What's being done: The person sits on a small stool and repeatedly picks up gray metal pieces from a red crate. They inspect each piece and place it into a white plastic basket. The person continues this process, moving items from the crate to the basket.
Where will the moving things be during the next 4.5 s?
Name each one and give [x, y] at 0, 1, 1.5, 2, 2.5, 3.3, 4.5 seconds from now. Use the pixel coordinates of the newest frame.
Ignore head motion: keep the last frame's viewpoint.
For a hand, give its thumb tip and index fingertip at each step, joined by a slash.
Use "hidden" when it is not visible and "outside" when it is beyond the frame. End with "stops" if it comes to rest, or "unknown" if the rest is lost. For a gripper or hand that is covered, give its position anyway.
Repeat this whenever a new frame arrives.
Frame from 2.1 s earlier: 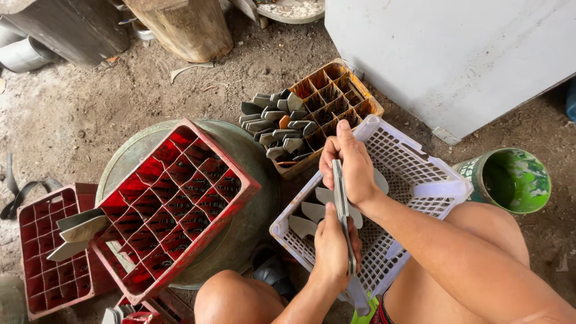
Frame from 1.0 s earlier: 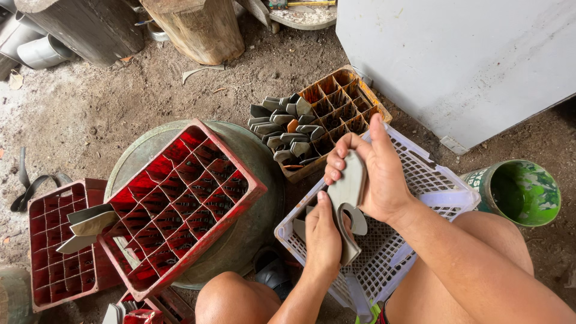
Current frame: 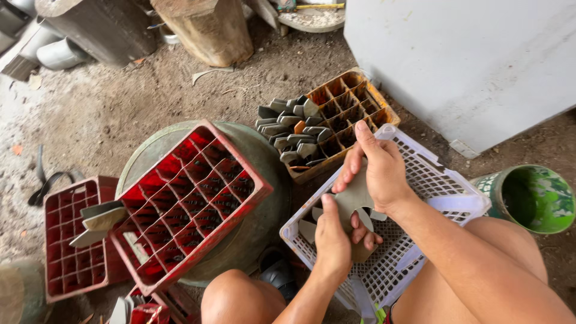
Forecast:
gray curved metal piece stack: [353, 205] [323, 187] [349, 210] [335, 214] [332, 214] [331, 231] [331, 231]
pair of gray curved metal pieces: [92, 235] [92, 235] [92, 235] [92, 235] [92, 235] [92, 235] [79, 236]
left hand: [322, 194]/[356, 223] [314, 176]/[336, 197] [282, 200]/[263, 193] [284, 223]/[269, 225] [287, 227]/[269, 227] [321, 287]/[299, 266] [217, 213]/[222, 195]
right hand: [366, 126]/[360, 169] [363, 150]/[346, 148] [361, 219]/[358, 200] [346, 220]/[347, 204] [343, 220]/[343, 208] [345, 226]/[349, 224] [116, 212]/[106, 212]

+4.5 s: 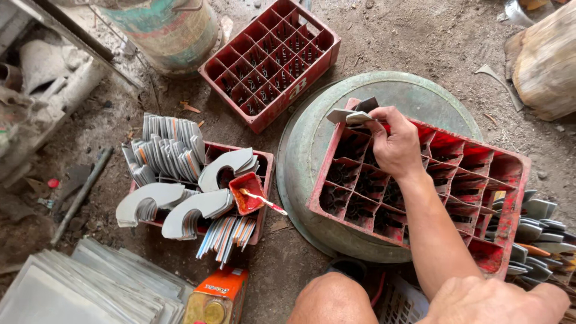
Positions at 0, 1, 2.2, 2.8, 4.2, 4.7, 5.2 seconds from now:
pair of gray curved metal pieces: [353, 114] [362, 114] outside outside outside outside outside
left hand: outside/[551, 309] outside/[533, 311] outside outside outside outside outside
right hand: [371, 120]/[370, 113] [370, 114]/[373, 109] outside outside outside outside outside

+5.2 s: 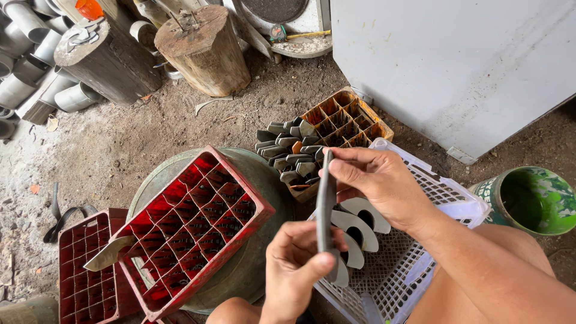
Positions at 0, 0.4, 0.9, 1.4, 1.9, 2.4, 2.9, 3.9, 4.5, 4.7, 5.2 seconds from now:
pair of gray curved metal pieces: [326, 212] [333, 209] [354, 211] [358, 209] [352, 208] [344, 217] [366, 228] [360, 213] [333, 218] [211, 217] [113, 260]
tan-coated curved metal piece: [109, 254] [109, 254] [109, 254] [109, 254] [109, 254] [109, 254] [109, 254] [109, 254] [109, 254] [109, 254] [97, 258]
left hand: [332, 255]/[322, 226] [325, 218]/[340, 209] [357, 220]/[368, 214] [360, 219]/[367, 214] [355, 224]/[363, 216] [350, 229]/[356, 222] [357, 220]/[373, 247] [334, 213]/[365, 235] [298, 219]/[333, 211] [208, 253]/[245, 250] [110, 286]/[146, 268]
right hand: [338, 166]/[324, 154] [342, 196]/[330, 145] [348, 206]/[339, 144] [354, 183]/[346, 154] [352, 206]/[336, 158] [334, 192]/[322, 171] [364, 134]/[363, 180] [394, 121]/[364, 171] [319, 155]/[320, 157] [214, 181]/[212, 184] [110, 252]/[95, 249]

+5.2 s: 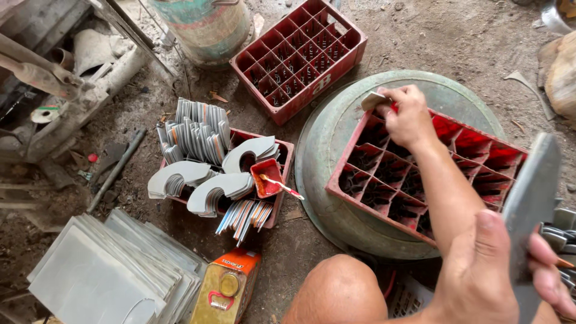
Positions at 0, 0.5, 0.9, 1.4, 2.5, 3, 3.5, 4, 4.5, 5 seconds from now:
pair of gray curved metal pieces: [529, 216] outside outside outside outside outside outside outside outside outside
tan-coated curved metal piece: [375, 101] outside outside outside outside outside outside outside outside outside
left hand: [485, 223]/[539, 269] [553, 236]/[568, 277] outside outside outside outside outside outside outside outside
right hand: [380, 107]/[380, 89] outside outside outside outside outside outside outside outside outside

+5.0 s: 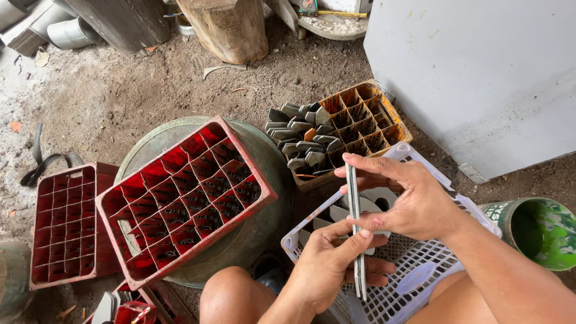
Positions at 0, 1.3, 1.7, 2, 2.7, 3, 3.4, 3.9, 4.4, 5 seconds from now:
pair of gray curved metal pieces: [355, 227] [375, 230] [371, 217] [364, 205] [361, 208] [365, 208] [369, 220] [326, 194] [357, 227] [356, 214]
tan-coated curved metal piece: [359, 227] [379, 230] [374, 217] [365, 206] [361, 208] [369, 209] [372, 220] [329, 194] [357, 227] [356, 214]
left hand: [364, 228]/[378, 227] [354, 221]/[378, 247] [349, 208]/[371, 239] [330, 196]/[366, 223] [320, 191]/[357, 227] [338, 187]/[361, 216] [358, 198]/[374, 227] [317, 184]/[336, 196] [272, 218]/[267, 225] [269, 239]/[259, 240]
right hand: [355, 226]/[345, 156] [400, 126]/[385, 176] [393, 130]/[369, 170] [401, 122]/[365, 164] [374, 125]/[357, 168] [406, 122]/[370, 167] [380, 123]/[370, 174] [327, 205]/[326, 186] [360, 233]/[360, 212] [360, 220]/[364, 203]

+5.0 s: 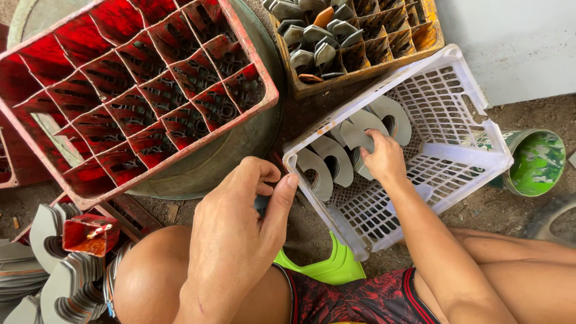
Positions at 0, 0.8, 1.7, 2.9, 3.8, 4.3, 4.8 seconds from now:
red bottle crate: [135, 90] [135, 90] [135, 90] [107, 110] outside outside outside
white plastic basket: [400, 153] [400, 153] [400, 153] [400, 153] [400, 153] [392, 175] [394, 170]
left hand: [294, 179]/[274, 178] [302, 187]/[277, 187] [306, 192]/[282, 189] [87, 187]/[102, 210] outside outside [282, 143]/[263, 102]
right hand: [361, 151]/[368, 132] [356, 148]/[357, 132] [359, 150]/[365, 134] [271, 101]/[263, 87] [291, 138]/[286, 115] [400, 118]/[398, 104] [372, 76]/[370, 69]

